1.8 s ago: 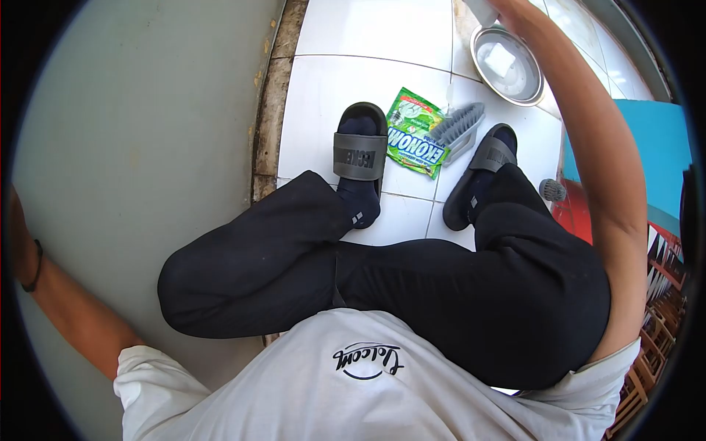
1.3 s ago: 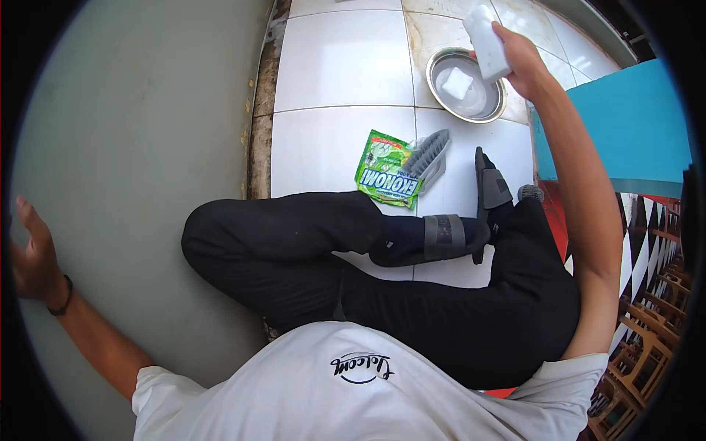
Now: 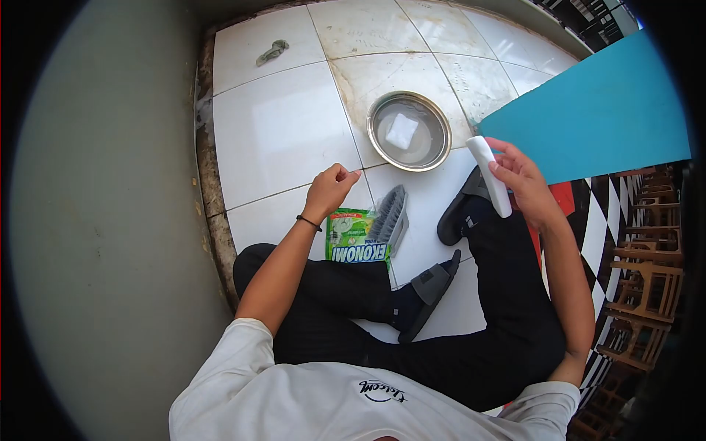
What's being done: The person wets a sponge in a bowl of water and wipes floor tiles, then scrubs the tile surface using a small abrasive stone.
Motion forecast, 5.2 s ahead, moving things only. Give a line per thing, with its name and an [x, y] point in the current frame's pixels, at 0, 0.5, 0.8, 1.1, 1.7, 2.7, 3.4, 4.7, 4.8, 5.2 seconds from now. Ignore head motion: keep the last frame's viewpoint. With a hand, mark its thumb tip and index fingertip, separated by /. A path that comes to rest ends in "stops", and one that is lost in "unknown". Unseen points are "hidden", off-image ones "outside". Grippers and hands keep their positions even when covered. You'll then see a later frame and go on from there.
round steel bowl: [409, 131] [410, 132] [411, 133] [401, 135] [333, 140] [293, 146] stops
long white sponge: [490, 176] [533, 165] [534, 169] [549, 179] [563, 183] [300, 135] stops
green Ekonomi soap pouch: [356, 236] [356, 236] [356, 236] [356, 236] [356, 236] [356, 236] [351, 242] [341, 222] stops
left hand: [359, 174]/[347, 178] [390, 149]/[386, 148] [389, 152]/[389, 151] [376, 154]/[374, 151] [312, 166]/[309, 161] [257, 176]/[246, 181] [140, 428]/outside unknown
right hand: [494, 159]/[487, 140] [545, 145]/[534, 138] [550, 154]/[538, 147] [569, 167]/[558, 159] [586, 180]/[574, 171] [303, 142]/[312, 118] [338, 235]/[322, 225] [399, 342]/[368, 294] [422, 341]/[386, 311] [345, 212]/[332, 203]

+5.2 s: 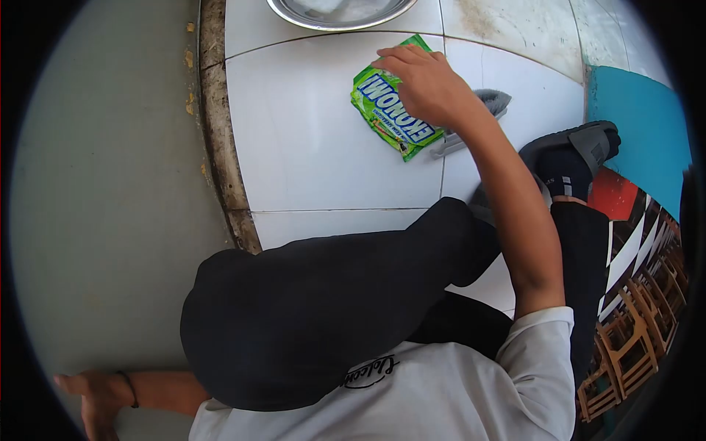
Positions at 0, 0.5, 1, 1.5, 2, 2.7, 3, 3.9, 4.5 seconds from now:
green Ekonomi soap pouch: [397, 100] [439, 81] [577, 129] [613, 67] outside hidden hidden outside outside
grey scrub brush: [485, 112] [471, 119] stops
right hand: [405, 83]/[387, 65] [464, 54]/[460, 47] [604, 130]/[604, 124] [640, 83]/[633, 76] unknown

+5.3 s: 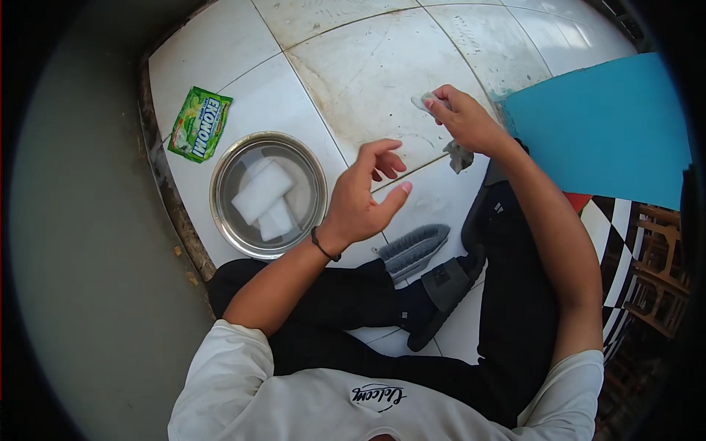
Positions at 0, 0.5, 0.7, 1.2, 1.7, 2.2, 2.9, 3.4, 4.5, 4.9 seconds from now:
small abrasive stone in grey wrap: [439, 115] [436, 122] [451, 111] [486, 111] [495, 119] [490, 129] [472, 131] [460, 135] [481, 131] [475, 134]
left hand: [398, 185]/[392, 145] [300, 195]/[291, 192] [301, 181]/[291, 188] [367, 87]/[379, 113] [405, 117]/[390, 88] [406, 83]/[397, 63] [399, 53]/[388, 32] [295, 154]/[282, 162] [319, 16]/[318, 28] [298, 169]/[291, 178]
right hand: [426, 101]/[433, 105] [427, 116]/[437, 113] [443, 104]/[452, 105] [480, 101]/[480, 103] [487, 114]/[488, 116] [480, 127]/[483, 125] [466, 136]/[470, 131] [453, 135]/[457, 130] [472, 128]/[472, 124] [468, 133]/[469, 129]

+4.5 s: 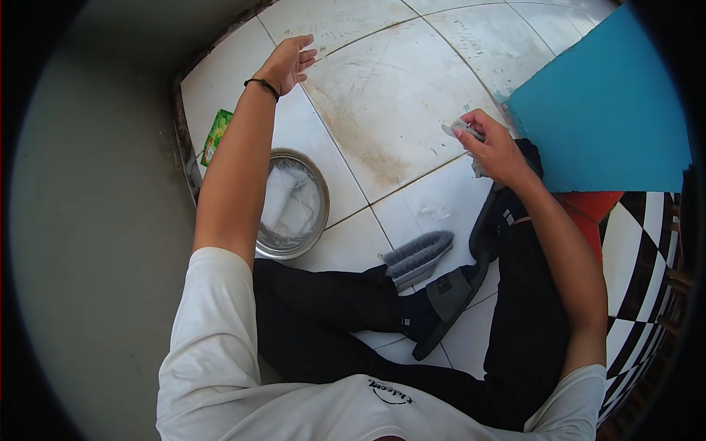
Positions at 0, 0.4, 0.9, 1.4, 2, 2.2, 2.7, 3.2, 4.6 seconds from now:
small abrasive stone in grey wrap: [464, 131] [460, 135] [468, 135] [465, 145] [462, 161] [468, 171] [463, 166] [458, 169] [404, 147]
left hand: [308, 43]/[314, 52] [308, 180]/[304, 189] [331, 123]/[336, 143] [461, 9]/[458, 27] [452, 123]/[454, 97] [450, 79]/[445, 57] [483, 101]/[470, 73] [411, 128]/[378, 107] [407, 222]/[385, 187]
right hand: [458, 130]/[462, 126] [455, 135]/[460, 131] [462, 136]/[467, 133] [460, 146]/[466, 142] [457, 164]/[463, 155] [465, 176]/[467, 166] [461, 174]/[463, 162] [452, 171]/[457, 167] [405, 155]/[412, 147]

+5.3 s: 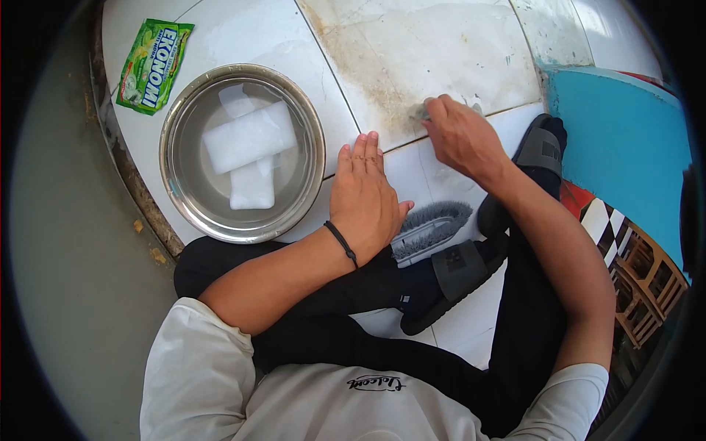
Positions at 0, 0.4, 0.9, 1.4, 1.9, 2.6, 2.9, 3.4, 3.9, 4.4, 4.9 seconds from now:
small abrasive stone in grey wrap: [422, 112] [423, 108] [440, 98] [420, 115] [398, 128] [444, 93] [407, 122] [422, 110] [448, 91] [458, 105] [398, 141]
right hand: [429, 123]/[439, 118] [431, 123]/[436, 118] [437, 111]/[446, 107] [427, 123]/[436, 118] [414, 134]/[419, 128] [437, 107]/[449, 105] [413, 131]/[425, 127] [422, 121]/[436, 117] [442, 105]/[456, 103] [452, 112]/[466, 112] [403, 143]/[418, 142]

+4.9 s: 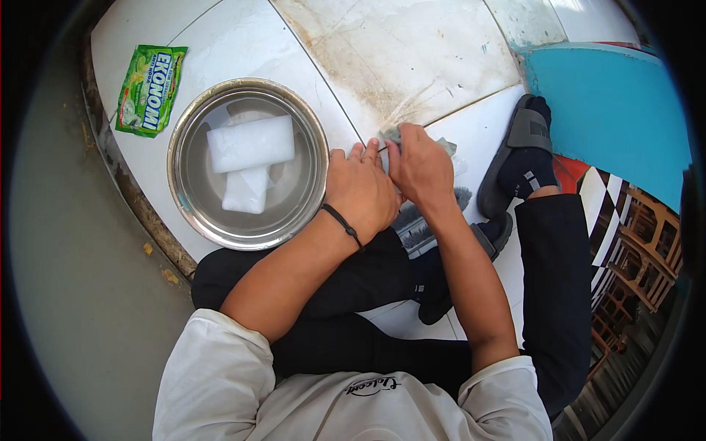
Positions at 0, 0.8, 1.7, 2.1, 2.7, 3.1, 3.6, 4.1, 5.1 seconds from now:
small abrasive stone in grey wrap: [393, 136] [432, 120] [399, 139] [405, 138] [437, 120] [441, 114] [400, 139] [422, 129] [427, 107]
left hand: [398, 192]/[374, 153] [393, 218]/[378, 158] [394, 221]/[375, 161] [396, 222]/[375, 163] [397, 221]/[376, 163] [398, 221]/[374, 163] [398, 221]/[376, 165] [400, 218]/[376, 164] [404, 220]/[379, 174]
right hand: [397, 138]/[411, 134] [422, 127]/[434, 125] [406, 139]/[418, 136] [409, 140]/[421, 138] [428, 124]/[440, 125] [429, 120]/[442, 121] [405, 140]/[416, 136] [420, 130]/[432, 125] [423, 116]/[434, 112]

